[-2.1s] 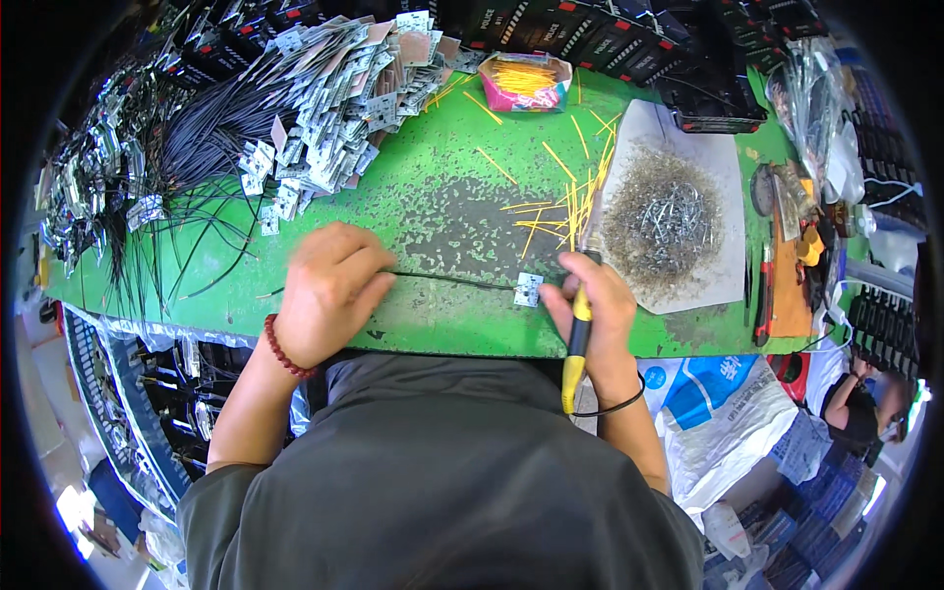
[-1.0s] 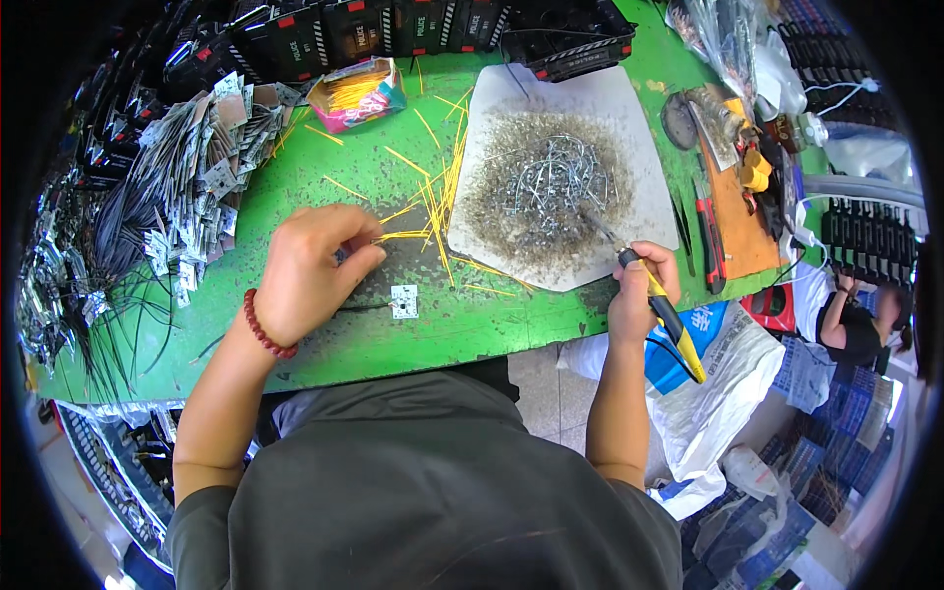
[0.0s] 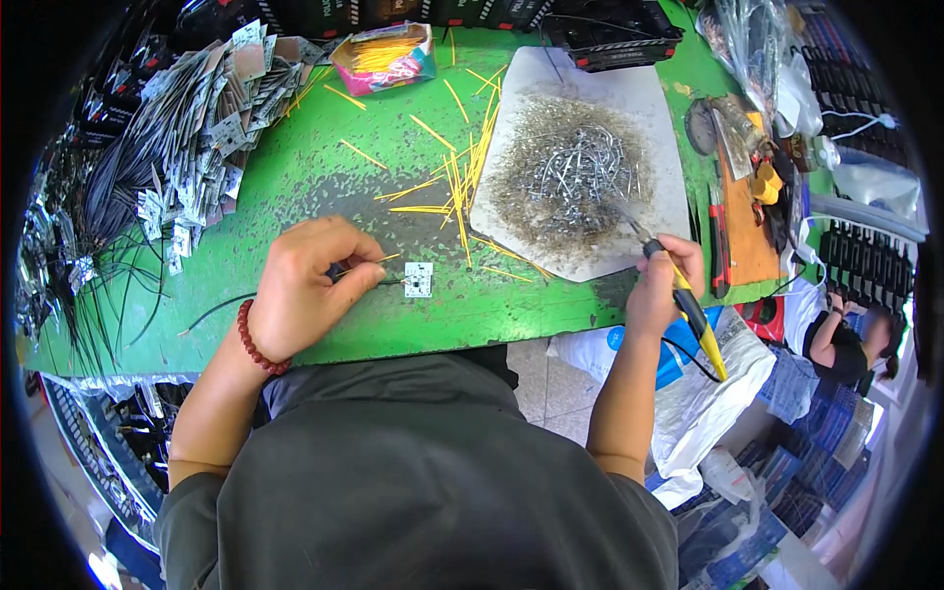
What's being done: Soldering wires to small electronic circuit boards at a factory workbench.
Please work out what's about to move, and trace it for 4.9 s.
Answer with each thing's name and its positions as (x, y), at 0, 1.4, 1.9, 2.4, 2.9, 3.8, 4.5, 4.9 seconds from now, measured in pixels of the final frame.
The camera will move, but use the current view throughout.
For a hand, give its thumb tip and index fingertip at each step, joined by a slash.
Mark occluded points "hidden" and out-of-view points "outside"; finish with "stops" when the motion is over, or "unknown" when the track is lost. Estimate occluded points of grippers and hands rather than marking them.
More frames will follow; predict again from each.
yellow and black soldering iron: (679, 288) (545, 340) (575, 330) (576, 327) (553, 339) (533, 345) (481, 316) (506, 322)
short yellow wire: (386, 258) hidden (384, 289) stops
short yellow wire: hidden hidden hidden (397, 215) (402, 300) hidden (382, 304) (382, 304)
left hand: (373, 272)/(367, 262) (398, 291)/(392, 290) (430, 215)/(423, 208) (387, 218)/(382, 214) (397, 308)/(393, 299) (406, 301)/(400, 296) (343, 298)/(333, 286) (391, 172)/(372, 160)
right hand: (653, 251)/(660, 238) (512, 340)/(528, 308) (545, 318)/(563, 298) (546, 314)/(564, 297) (521, 332)/(540, 309) (493, 341)/(512, 313) (444, 293)/(437, 275) (467, 305)/(474, 263)

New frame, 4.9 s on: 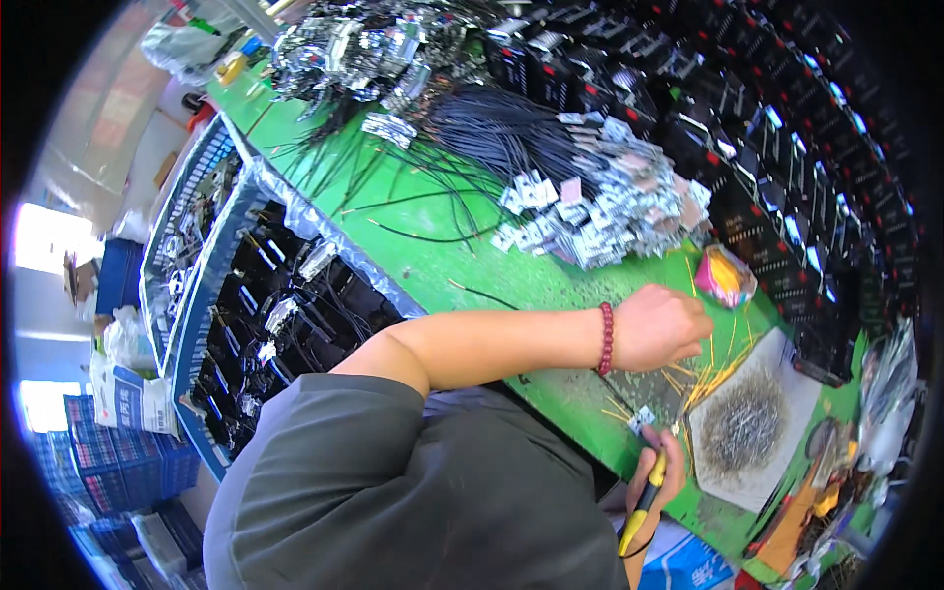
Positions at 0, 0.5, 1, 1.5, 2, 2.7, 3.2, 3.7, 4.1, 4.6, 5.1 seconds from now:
yellow and black soldering iron: (653, 479) (671, 483) (669, 485) (824, 490) (802, 519) (747, 467) (692, 460) (674, 459) (672, 451) (670, 449) (675, 464)
bunch of silvery strip boards with black wires: hidden (356, 39) outside (792, 414) (839, 394) (642, 187) (527, 296) (533, 290) (531, 275) stops
left hand: (693, 353)/(691, 338) (349, 59)/(350, 60) (314, 19)/(315, 15) (784, 415)/(824, 415) (828, 379)/(823, 370) (658, 200)/(654, 192) (525, 290)/(524, 271) (623, 386)/(659, 375) (649, 411)/(654, 405) (635, 415)/(640, 409) (638, 421)/(636, 412)
right hand: (644, 452)/(665, 432) (667, 455)/(689, 435) (671, 452)/(693, 436) (781, 442)/(856, 431) (810, 477)/(835, 474) (745, 428)/(756, 427) (691, 428)/(701, 421) (664, 429)/(675, 422) (655, 422)/(680, 410) (652, 423)/(676, 408) (656, 431)/(686, 424)

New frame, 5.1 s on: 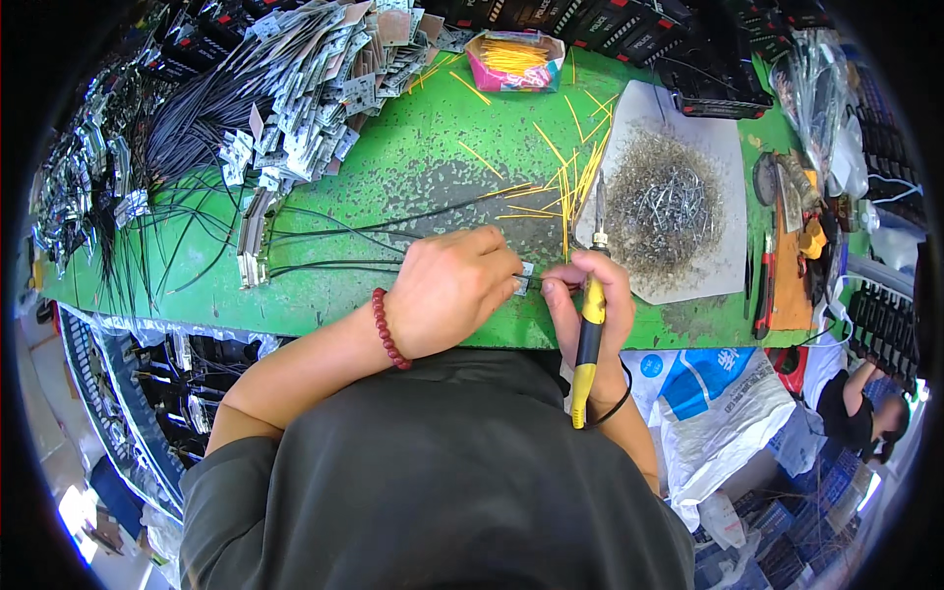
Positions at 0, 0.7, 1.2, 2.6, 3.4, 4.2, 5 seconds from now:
yellow and black soldering iron: (593, 307) (593, 315) (599, 327) (713, 319) (628, 353) stops
right hand: (548, 281)/(575, 257) (544, 289)/(577, 261) (548, 299)/(581, 275) (696, 294)/(701, 286) (600, 339)/(612, 322) (606, 337)/(617, 321) (595, 334)/(609, 318)

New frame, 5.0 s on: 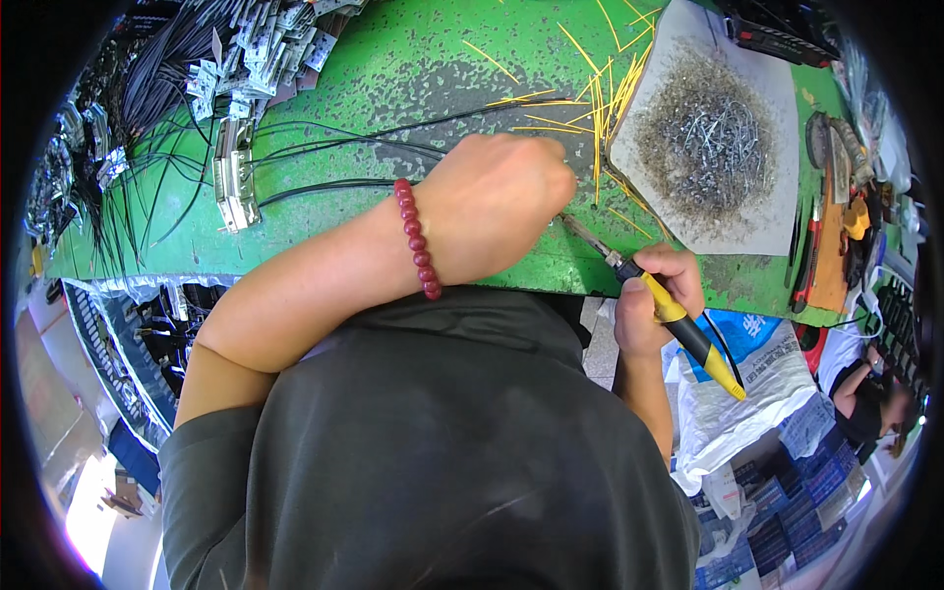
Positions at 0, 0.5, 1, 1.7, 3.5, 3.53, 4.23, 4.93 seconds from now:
yellow and black soldering iron: (664, 305) (680, 300) (628, 226) (657, 287) (664, 314) (664, 314) (658, 311) (665, 310)
right hand: (628, 281)/(644, 262) (664, 282)/(681, 252) (585, 182)/(606, 145) (638, 264)/(637, 205) (630, 287)/(649, 277) (629, 286)/(649, 277) (619, 284)/(639, 272) (634, 287)/(654, 276)

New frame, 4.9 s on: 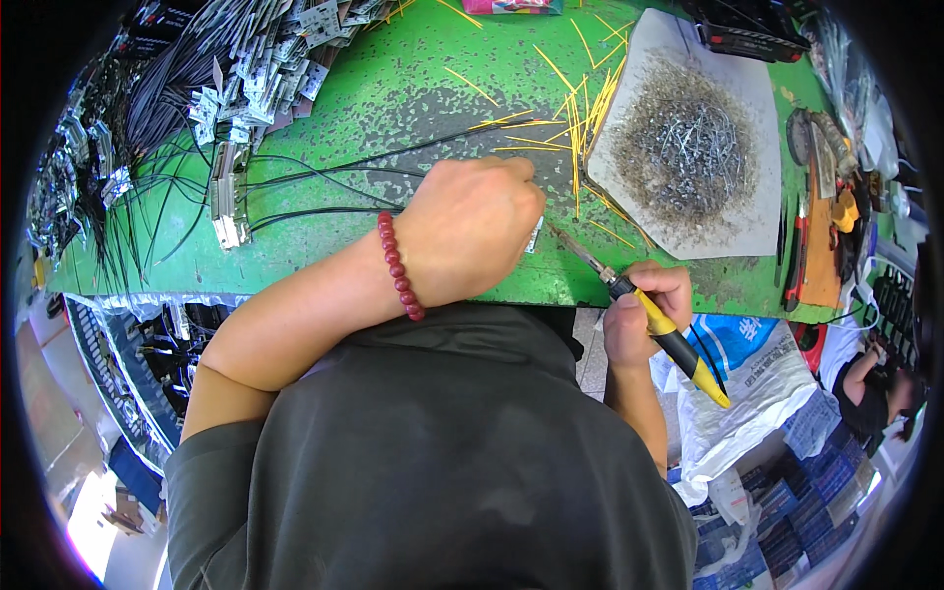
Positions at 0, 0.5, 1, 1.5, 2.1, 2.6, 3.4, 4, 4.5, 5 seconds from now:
yellow and black soldering iron: (651, 316) (650, 311) (647, 305) (649, 304) (645, 257) (612, 200) (622, 285) (609, 269) (547, 247) (716, 297)
left hand: (521, 220)/(507, 217) (520, 225)/(506, 218) (491, 192)/(485, 185) (498, 125)/(488, 100) (468, 177)/(463, 165) (506, 211)/(506, 197) (510, 208)/(501, 203) (504, 237)/(498, 227) (504, 247)/(497, 237) (505, 242)/(506, 232)
right hand: (618, 295)/(638, 284) (618, 292)/(639, 278) (617, 283)/(640, 261) (624, 283)/(644, 267) (590, 218)/(620, 175) (544, 171)/(566, 122) (567, 231)/(598, 210) (577, 257)/(564, 226) (511, 242)/(511, 202) (719, 307)/(716, 230)

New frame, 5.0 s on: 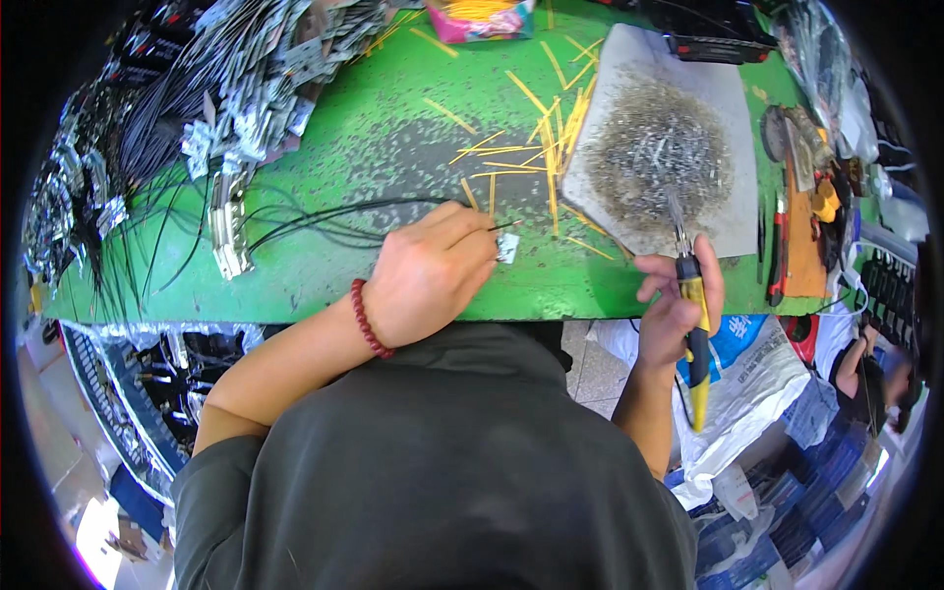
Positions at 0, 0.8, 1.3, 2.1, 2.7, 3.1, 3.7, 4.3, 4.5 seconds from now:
yellow and black soldering iron: (692, 299) (712, 276) (712, 278) (612, 338) (609, 337) (616, 338) (622, 334) (613, 332) (611, 331)
right hand: (694, 309)/(689, 235) (684, 238)/(695, 229) (686, 240)/(698, 236) (570, 321)/(596, 306) (567, 320)/(592, 305) (577, 322)/(600, 305) (584, 317)/(606, 303) (569, 312)/(592, 299) (569, 312)/(595, 298)

